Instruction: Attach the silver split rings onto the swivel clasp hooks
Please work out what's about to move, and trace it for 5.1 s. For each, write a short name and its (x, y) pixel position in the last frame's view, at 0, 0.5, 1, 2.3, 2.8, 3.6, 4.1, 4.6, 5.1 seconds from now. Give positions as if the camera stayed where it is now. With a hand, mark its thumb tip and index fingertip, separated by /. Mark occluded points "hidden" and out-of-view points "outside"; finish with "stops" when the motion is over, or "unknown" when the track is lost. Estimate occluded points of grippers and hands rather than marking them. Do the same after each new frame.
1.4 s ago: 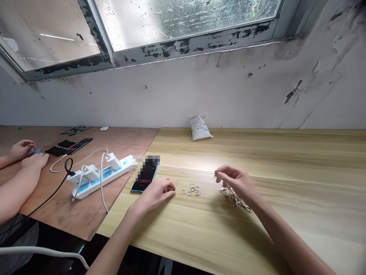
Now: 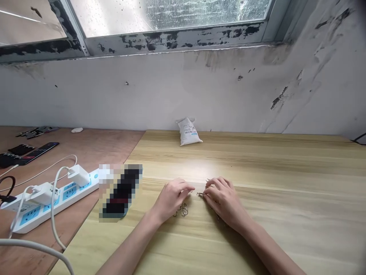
silver swivel clasp hook: (200, 194) (197, 195) (199, 191) (194, 191) (197, 194) (200, 192) (198, 190) (197, 187) (199, 186)
silver split ring: (192, 191) (193, 194) (196, 192) hidden hidden (166, 180) (187, 189) (195, 190) (196, 190)
left hand: (191, 189)/(197, 192) (191, 192)/(194, 193) (194, 194)/(195, 196) (194, 188)/(194, 189) (195, 194)/(199, 194) (166, 180)/(165, 180) (188, 189)/(190, 190) (197, 191)/(200, 190) (199, 189)/(199, 192)
right hand: (206, 192)/(205, 196) (204, 196)/(201, 197) (204, 191)/(203, 192) (196, 195)/(190, 193) (197, 197)/(189, 194) (202, 192)/(200, 196) (199, 193)/(195, 196) (197, 189)/(195, 200) (197, 188)/(195, 196)

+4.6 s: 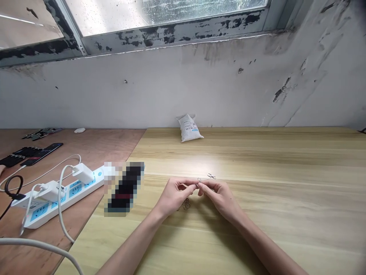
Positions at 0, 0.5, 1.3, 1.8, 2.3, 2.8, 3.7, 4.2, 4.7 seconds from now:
silver swivel clasp hook: hidden hidden hidden hidden (209, 199) (200, 192) hidden hidden hidden
left hand: (199, 186)/(202, 184) (200, 183)/(201, 187) (201, 185)/(201, 190) (193, 185)/(194, 187) (194, 187)/(195, 189) (192, 188)/(195, 190) (197, 190)/(197, 191) (196, 186)/(197, 186) (192, 186)/(195, 191)
right hand: (198, 184)/(198, 195) (198, 182)/(197, 191) (202, 184)/(201, 189) (206, 183)/(202, 181) (208, 186)/(201, 187) (205, 185)/(202, 186) (201, 189)/(194, 188) (202, 188)/(196, 186) (198, 189)/(197, 194)

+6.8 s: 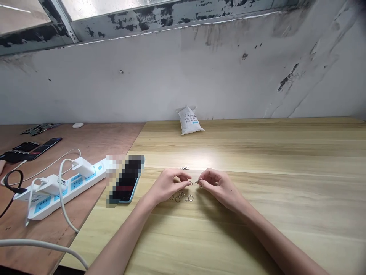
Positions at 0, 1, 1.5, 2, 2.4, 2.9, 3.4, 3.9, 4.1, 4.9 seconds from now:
silver swivel clasp hook: (198, 182) (194, 181) (197, 178) (196, 176) (196, 175) (195, 176) (195, 174) (195, 178) (194, 178) (196, 184)
left hand: (191, 183)/(193, 181) (192, 178)/(196, 179) (190, 178)/(193, 178) (190, 179)/(194, 178) (191, 176)/(193, 173) (190, 176)/(189, 177) (192, 178)/(188, 182) (192, 178)/(188, 181) (192, 179)/(187, 182) (198, 189)/(194, 187)
right hand: (200, 180)/(200, 184) (194, 183)/(194, 186) (197, 178)/(199, 180) (198, 176)/(200, 178) (199, 175)/(200, 178) (200, 176)/(197, 179) (200, 176)/(198, 176) (199, 178)/(196, 179) (199, 178)/(195, 180) (200, 182)/(196, 185)

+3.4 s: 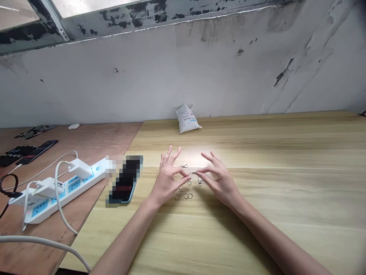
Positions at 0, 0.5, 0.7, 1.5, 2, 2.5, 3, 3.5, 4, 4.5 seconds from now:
silver swivel clasp hook: (194, 173) (193, 176) (192, 177) (195, 182) (195, 179) (194, 178) (194, 179) (188, 175) (188, 172) (188, 172)
silver split ring: (190, 174) (190, 176) (190, 176) (190, 177) (191, 177) (190, 179) (190, 179) (185, 171) stops
left hand: (190, 177)/(187, 180) (190, 177)/(186, 179) (191, 178)/(186, 181) (196, 187)/(193, 185) (189, 175)/(190, 177) (189, 180)/(192, 174) (189, 179)/(189, 181) (183, 170)/(185, 170) (190, 185)/(191, 184) (187, 178)/(187, 182)
right hand: (198, 174)/(197, 175) (198, 176)/(195, 178) (197, 176)/(194, 178) (198, 180)/(195, 183) (201, 179)/(198, 183) (203, 176)/(200, 179) (201, 178)/(202, 182) (201, 177)/(200, 176) (200, 178)/(201, 181) (199, 178)/(200, 182)

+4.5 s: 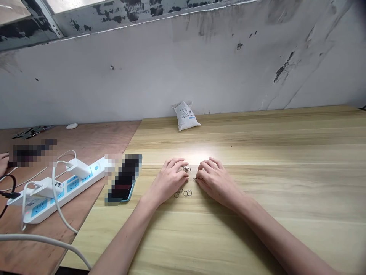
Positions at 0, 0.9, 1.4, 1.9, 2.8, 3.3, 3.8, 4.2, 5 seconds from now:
silver swivel clasp hook: (195, 179) (194, 173) (194, 171) (193, 172) (193, 172) (192, 168) hidden hidden hidden
silver split ring: (190, 177) (190, 172) (190, 170) (190, 171) (190, 170) (190, 166) hidden hidden hidden
left hand: (187, 175)/(187, 179) (188, 173)/(190, 174) (186, 171)/(189, 173) (186, 171)/(188, 173) (187, 170)/(189, 172) (191, 169)/(190, 168) (193, 171)/(193, 172) stops
right hand: (199, 176)/(200, 180) (200, 171)/(199, 174) (200, 170)/(199, 173) (199, 171)/(199, 174) (199, 174)/(195, 177) (193, 175)/(195, 171) (195, 171)/(191, 171) (195, 173)/(191, 175) (195, 173)/(191, 175)

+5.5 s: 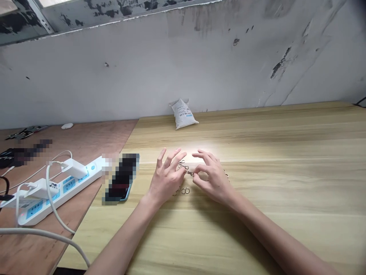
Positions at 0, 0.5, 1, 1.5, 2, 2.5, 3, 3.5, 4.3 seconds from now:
silver swivel clasp hook: (190, 173) (190, 163) (191, 157) stops
silver split ring: (186, 172) (189, 162) (189, 154) stops
silver swivel clasp hook: hidden hidden (219, 168) (205, 168) (200, 168) (204, 170) (192, 170) (191, 173) (189, 174)
left hand: (181, 171)/(187, 176) (177, 171)/(180, 170) (179, 177)/(179, 182) (183, 173)/(185, 174) (184, 173)/(184, 174) (184, 174)/(184, 176) (185, 174)/(184, 176) (185, 174)/(183, 176) (187, 175)/(189, 170)
right hand: (195, 174)/(195, 177) (196, 166)/(192, 165) (223, 166)/(223, 168) (209, 168)/(207, 170) (205, 167)/(198, 166) (206, 167)/(209, 173) (197, 169)/(196, 172) (196, 172)/(194, 174) (196, 173)/(194, 176)

